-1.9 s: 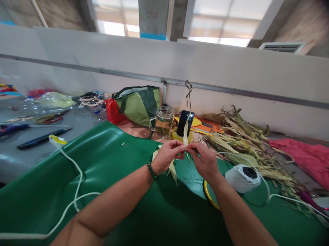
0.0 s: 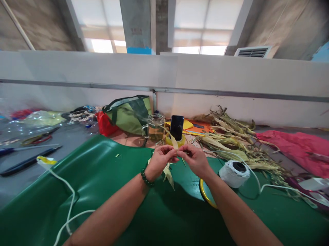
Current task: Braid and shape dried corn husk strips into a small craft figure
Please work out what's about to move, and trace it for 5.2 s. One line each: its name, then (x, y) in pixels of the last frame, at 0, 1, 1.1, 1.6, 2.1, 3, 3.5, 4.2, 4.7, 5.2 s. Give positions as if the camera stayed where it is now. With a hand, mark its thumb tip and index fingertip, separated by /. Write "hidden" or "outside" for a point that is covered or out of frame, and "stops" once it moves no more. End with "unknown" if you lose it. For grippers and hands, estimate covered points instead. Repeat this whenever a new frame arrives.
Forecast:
long dried corn husk strip: (175, 144) (176, 143) (176, 144) (176, 148) (175, 144) (175, 147) (177, 151) (176, 146) (176, 150) (178, 151)

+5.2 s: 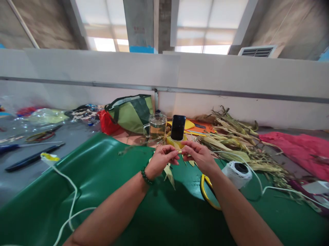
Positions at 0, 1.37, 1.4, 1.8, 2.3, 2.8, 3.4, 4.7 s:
right hand: (182, 149)/(180, 148) (176, 153)/(180, 157) (176, 153)/(180, 157) (177, 155)/(181, 156) (178, 152)/(180, 156) stops

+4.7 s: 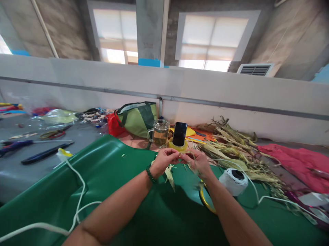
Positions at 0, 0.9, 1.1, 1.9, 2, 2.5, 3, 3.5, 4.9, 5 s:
long dried corn husk strip: (180, 154) (172, 145) (174, 146) (177, 149) (177, 149) (182, 156) (181, 158) (173, 147) (178, 151) (179, 151)
scissors with yellow and red handles: (204, 193) (212, 188) (225, 210) (214, 194) (217, 192) (206, 190) (207, 189) (207, 177) (201, 187) (201, 187)
left hand: (183, 153)/(179, 156) (172, 144)/(171, 146) (173, 146)/(171, 147) (177, 147)/(175, 150) (178, 147)/(176, 151) (184, 157)/(181, 159) (185, 158)/(182, 161) (175, 146)/(172, 148) (181, 151)/(178, 152) (181, 152)/(179, 153)
right hand: (180, 155)/(182, 159) (214, 191)/(214, 179) (219, 210)/(215, 196) (210, 198)/(208, 185) (209, 195)/(209, 186) (198, 190)/(204, 189) (198, 191)/(206, 192) (210, 180)/(211, 179) (179, 152)/(179, 154) (179, 152)/(179, 155)

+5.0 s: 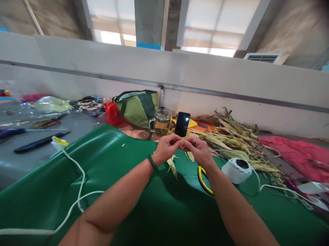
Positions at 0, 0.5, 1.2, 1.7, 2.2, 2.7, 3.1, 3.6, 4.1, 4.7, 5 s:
long dried corn husk strip: (182, 140) (182, 142) (183, 143) (185, 140) (190, 138) (185, 141) (185, 142) (184, 143) (184, 142) (184, 141) (193, 146)
short twisted corn husk piece: (174, 157) (174, 157) (179, 157) (177, 157) (180, 140) (183, 145) (182, 147) (182, 148) (183, 146) (186, 145) (193, 150)
left hand: (186, 141)/(182, 143) (186, 141)/(181, 144) (176, 160)/(175, 158) (179, 160)/(175, 155) (182, 143)/(180, 143) (191, 147)/(186, 150) (190, 145)/(189, 145) (189, 145)/(183, 144) (186, 143)/(183, 139) (191, 146)/(187, 143) (196, 151)/(193, 152)
right hand: (182, 141)/(182, 145) (182, 145)/(180, 145) (183, 144)/(182, 146) (186, 142)/(184, 144) (193, 136)/(192, 137) (187, 142)/(186, 144) (186, 144)/(185, 145) (186, 144)/(185, 145) (184, 144)/(183, 146) (186, 140)/(186, 142) (190, 137)/(190, 138)

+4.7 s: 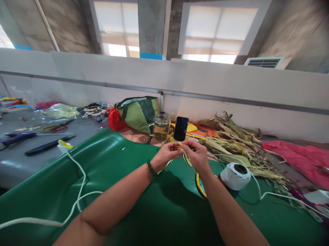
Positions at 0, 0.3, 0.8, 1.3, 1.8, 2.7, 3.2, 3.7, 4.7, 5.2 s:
long dried corn husk strip: (180, 145) (189, 150) (181, 146) (181, 146) (181, 147) (180, 155) (180, 154) (177, 155) (177, 151) (173, 144)
short twisted corn husk piece: (181, 149) (189, 154) (180, 149) (177, 152) (178, 151) (179, 157) (179, 157) (175, 158) (176, 153) (172, 146)
left hand: (186, 150)/(183, 147) (190, 155)/(190, 156) (185, 150)/(184, 148) (185, 149)/(183, 150) (183, 149)/(182, 150) (185, 157)/(183, 159) (182, 157)/(181, 159) (179, 155)/(179, 157) (177, 151)/(176, 152) (173, 143)/(173, 143)
right hand: (182, 144)/(182, 146) (186, 141)/(186, 142) (186, 145)/(187, 146) (182, 146)/(182, 149) (183, 147)/(182, 144) (182, 155)/(180, 155) (184, 154)/(180, 157) (180, 153)/(181, 156) (182, 147)/(181, 148) (222, 161)/(216, 162)

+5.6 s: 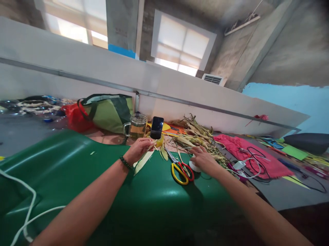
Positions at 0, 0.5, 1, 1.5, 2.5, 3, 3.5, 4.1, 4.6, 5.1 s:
long dried corn husk strip: (154, 144) (155, 142) (161, 156) (154, 146) (158, 147) (158, 148) (159, 148) (158, 149) (157, 149) (155, 147)
short twisted corn husk piece: (154, 146) (155, 144) (161, 160) (154, 148) (157, 149) (157, 151) (158, 151) (157, 153) (156, 153) (155, 150)
left hand: (155, 144)/(154, 145) (155, 143)/(155, 142) (162, 158)/(163, 159) (154, 146)/(154, 147) (161, 150)/(158, 149) (160, 149)/(156, 149) (161, 149)/(158, 151) (161, 153)/(157, 156) (161, 152)/(158, 154) (159, 147)/(155, 148)
right hand: (194, 162)/(192, 163) (200, 137)/(201, 140) (166, 138)/(160, 140) (204, 138)/(199, 138) (160, 146)/(162, 150) (162, 148)/(161, 151) (161, 149)/(161, 153) (161, 147)/(159, 152) (160, 146)/(160, 152) (163, 151)/(161, 154)

